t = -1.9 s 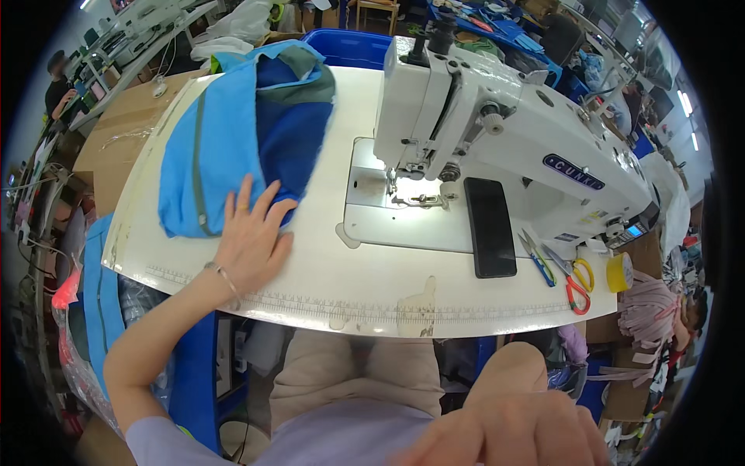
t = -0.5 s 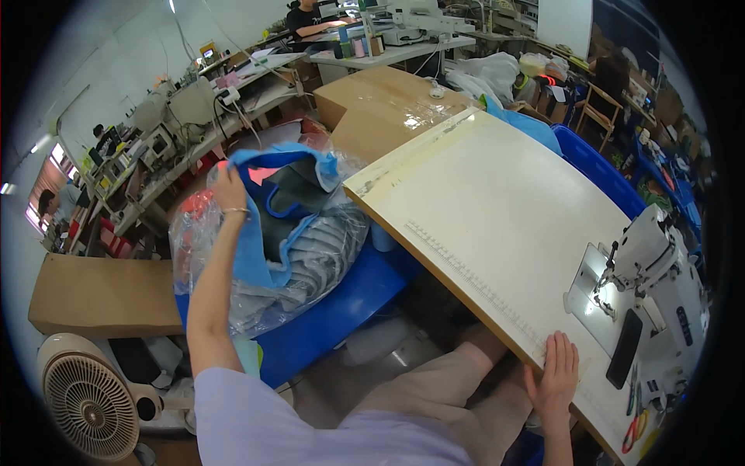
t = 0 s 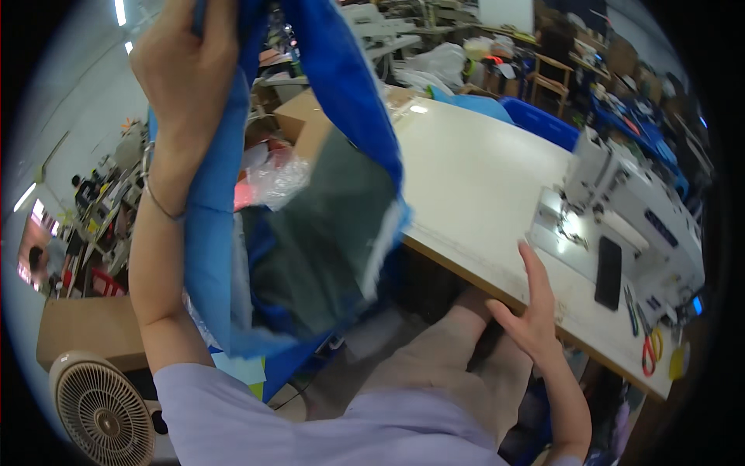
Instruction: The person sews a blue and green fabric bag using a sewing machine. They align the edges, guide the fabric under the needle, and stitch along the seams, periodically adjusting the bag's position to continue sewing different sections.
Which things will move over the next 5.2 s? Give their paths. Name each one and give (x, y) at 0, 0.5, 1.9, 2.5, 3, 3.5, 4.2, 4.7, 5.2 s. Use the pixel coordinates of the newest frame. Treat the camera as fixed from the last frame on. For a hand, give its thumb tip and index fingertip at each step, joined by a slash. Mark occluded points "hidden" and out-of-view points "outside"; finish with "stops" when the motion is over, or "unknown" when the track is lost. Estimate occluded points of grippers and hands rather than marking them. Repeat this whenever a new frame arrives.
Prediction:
light blue zippered bag with green lining and mesh pocket: (303, 198) (599, 225) (505, 203) (519, 210) (549, 185) (553, 173) (495, 245) (508, 222) (525, 221)
left hand: outside (521, 9)/outside (521, 230)/(532, 220) (538, 259)/(550, 219) (513, 158)/(501, 143) (430, 74)/(452, 69) (533, 271)/(555, 250) (518, 238)/(527, 229) (534, 258)/(526, 253)
right hand: (491, 307)/(524, 245) (557, 342)/(561, 256) (472, 324)/(468, 320) (520, 325)/(525, 313) (538, 299)/(540, 294) (492, 278)/(497, 250) (430, 368)/(424, 354) (481, 329)/(483, 328) (528, 310)/(538, 305)

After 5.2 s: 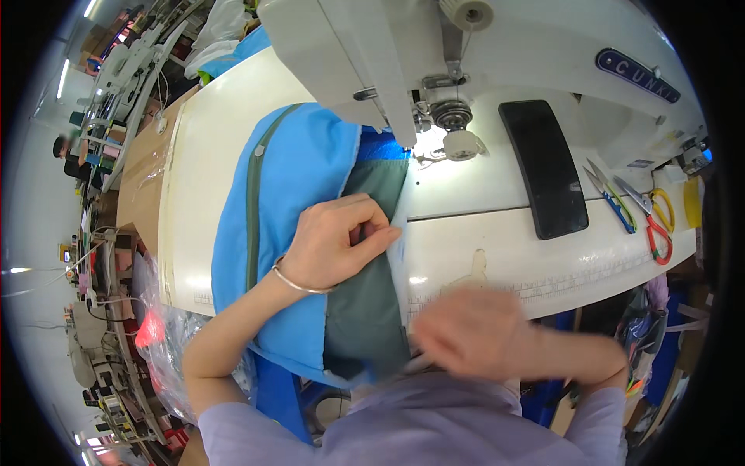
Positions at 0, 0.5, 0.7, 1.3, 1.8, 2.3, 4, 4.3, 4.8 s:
light blue zippered bag with green lining and mesh pocket: (312, 242) (314, 235) (317, 237) (317, 241) (329, 254) (325, 236) (332, 200) (325, 193) (332, 250)
left hand: (391, 234)/(375, 236) (381, 233)/(364, 234) (382, 220)/(367, 220) (390, 232)/(376, 234) (355, 225)/(366, 213) (326, 209)/(350, 179) (332, 217)/(350, 189) (347, 225)/(343, 217) (365, 254)/(348, 255)
right hand: (415, 336)/(427, 323) (417, 251)/(399, 215) (398, 265)/(386, 236) (435, 338)/(422, 319) (432, 365)/(414, 347) (349, 354)/(341, 350) (378, 223)/(384, 203) (373, 236)/(368, 221) (402, 236)/(382, 214)

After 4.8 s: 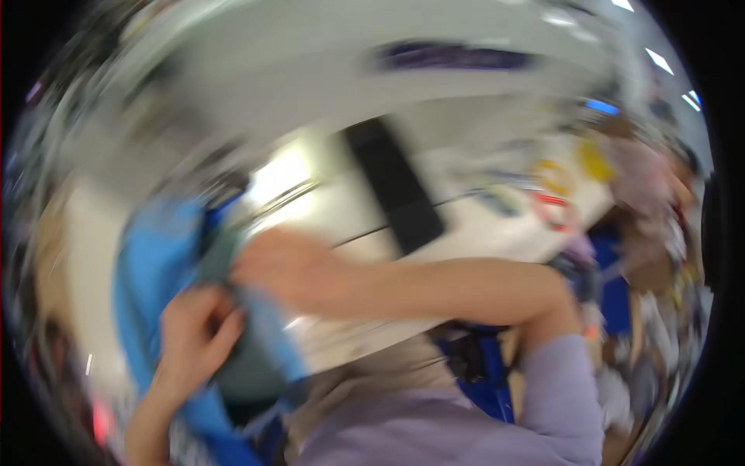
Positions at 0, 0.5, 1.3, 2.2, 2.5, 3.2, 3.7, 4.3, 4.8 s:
light blue zippered bag with green lining and mesh pocket: (204, 320) (183, 319) (191, 317) (188, 319) (186, 318) (186, 308) (189, 311) (200, 332) (197, 345)
left hand: (235, 318)/(220, 322) (216, 321)/(207, 326) (231, 240)/(214, 254) (240, 256)/(245, 233) (237, 275)/(243, 241) (246, 264)/(245, 228) (249, 267)/(255, 236) (197, 328)/(198, 291) (190, 317)/(183, 282)
right hand: (266, 291)/(240, 276) (275, 316)/(244, 304) (284, 346)/(258, 314) (283, 357)/(271, 337) (287, 360)/(279, 343) (301, 361)/(295, 336) (304, 362)/(296, 336) (336, 408)/(321, 395) (291, 415)/(283, 405)

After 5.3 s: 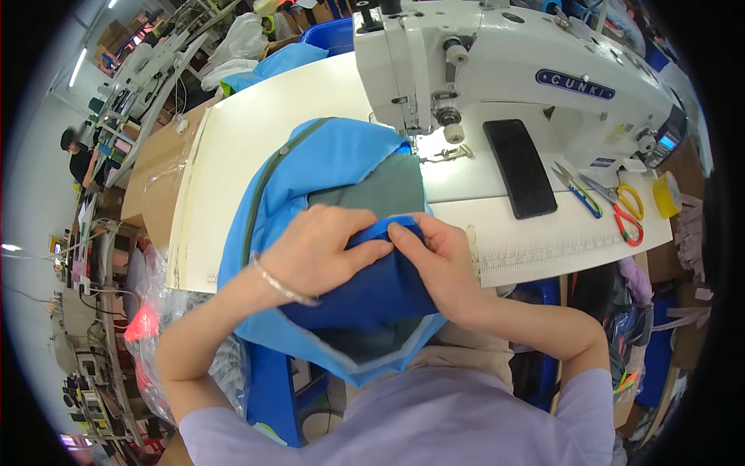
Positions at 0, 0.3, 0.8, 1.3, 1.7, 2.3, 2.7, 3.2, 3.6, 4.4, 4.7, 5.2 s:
light blue zippered bag with green lining and mesh pocket: (328, 250) (342, 232) (332, 220) (326, 210) (325, 210) (324, 219) (331, 207) (333, 208) (336, 213) (334, 221) stops
left hand: (379, 246)/(369, 241) (363, 202)/(360, 186) (396, 194)/(405, 162) (402, 197)/(406, 174) (407, 190)/(405, 202) (413, 199)/(413, 202) (398, 202)/(406, 188) (409, 201)/(408, 197) (398, 198)/(401, 194) (382, 166)/(378, 160) (397, 164)/(386, 161) (394, 166)/(382, 157)
right hand: (397, 231)/(381, 233) (423, 258)/(402, 234) (407, 289)/(405, 268) (429, 254)/(435, 241) (420, 222)/(415, 201) (421, 228)/(421, 205) (425, 210)/(427, 200) (423, 206)/(419, 196) (416, 204)/(415, 201) (401, 273)/(413, 236) (396, 282)/(409, 239) (397, 283)/(410, 239)

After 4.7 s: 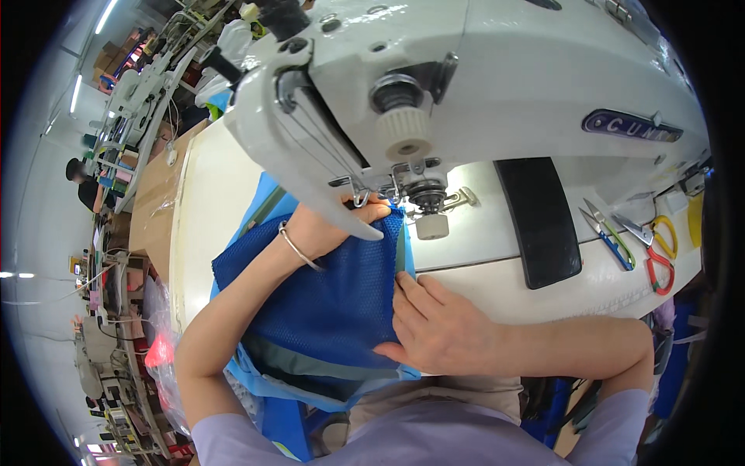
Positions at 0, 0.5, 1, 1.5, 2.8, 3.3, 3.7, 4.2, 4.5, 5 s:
light blue zippered bag with green lining and mesh pocket: (317, 291) (314, 290) (311, 289) (311, 286) (308, 279) (312, 278) (308, 286) (309, 303) (312, 312) (312, 311)
left hand: (383, 213)/(371, 206) (381, 213)/(367, 198) (380, 217)/(382, 201) (369, 228)/(388, 211) (376, 229)/(392, 208) (379, 226)/(391, 209) (378, 326)/(386, 286) (378, 354)/(385, 339) (332, 339)/(339, 332) (258, 313)/(268, 292)
right hand: (382, 353)/(399, 303) (383, 352)/(400, 303) (400, 346)/(409, 308) (412, 295)/(399, 274) (421, 287)/(404, 269) (425, 286)/(409, 269) (421, 282)/(405, 263) (437, 367)/(427, 349) (431, 365)/(422, 349) (417, 377)/(407, 358)

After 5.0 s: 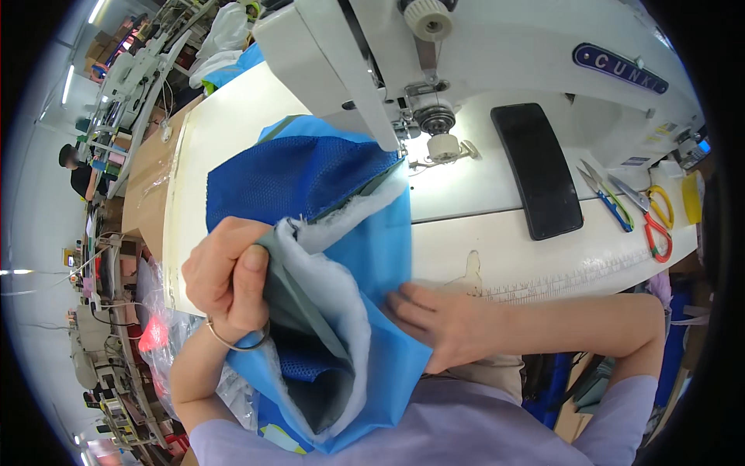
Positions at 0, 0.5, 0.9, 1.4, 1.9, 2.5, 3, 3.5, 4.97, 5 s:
light blue zippered bag with green lining and mesh pocket: (314, 262) (312, 259) (312, 253) (314, 250) (315, 247) (313, 244) (314, 243) (310, 242) (306, 248) (307, 250)
left hand: (260, 253)/(270, 237) (329, 311)/(340, 296) (393, 278)/(390, 262) (373, 262)/(360, 258) (365, 252)/(351, 249) (370, 253)/(359, 254) (374, 255)/(361, 251) (372, 247)/(389, 223) (214, 240)/(212, 229) (216, 242)/(218, 234)
right hand: (422, 339)/(411, 318) (427, 304)/(408, 276) (404, 357)/(400, 337) (421, 328)/(411, 303) (407, 285)/(397, 262) (414, 276)/(408, 262) (428, 288)/(421, 268) (421, 285)/(422, 275) (430, 263)/(413, 252) (430, 261)/(411, 250)

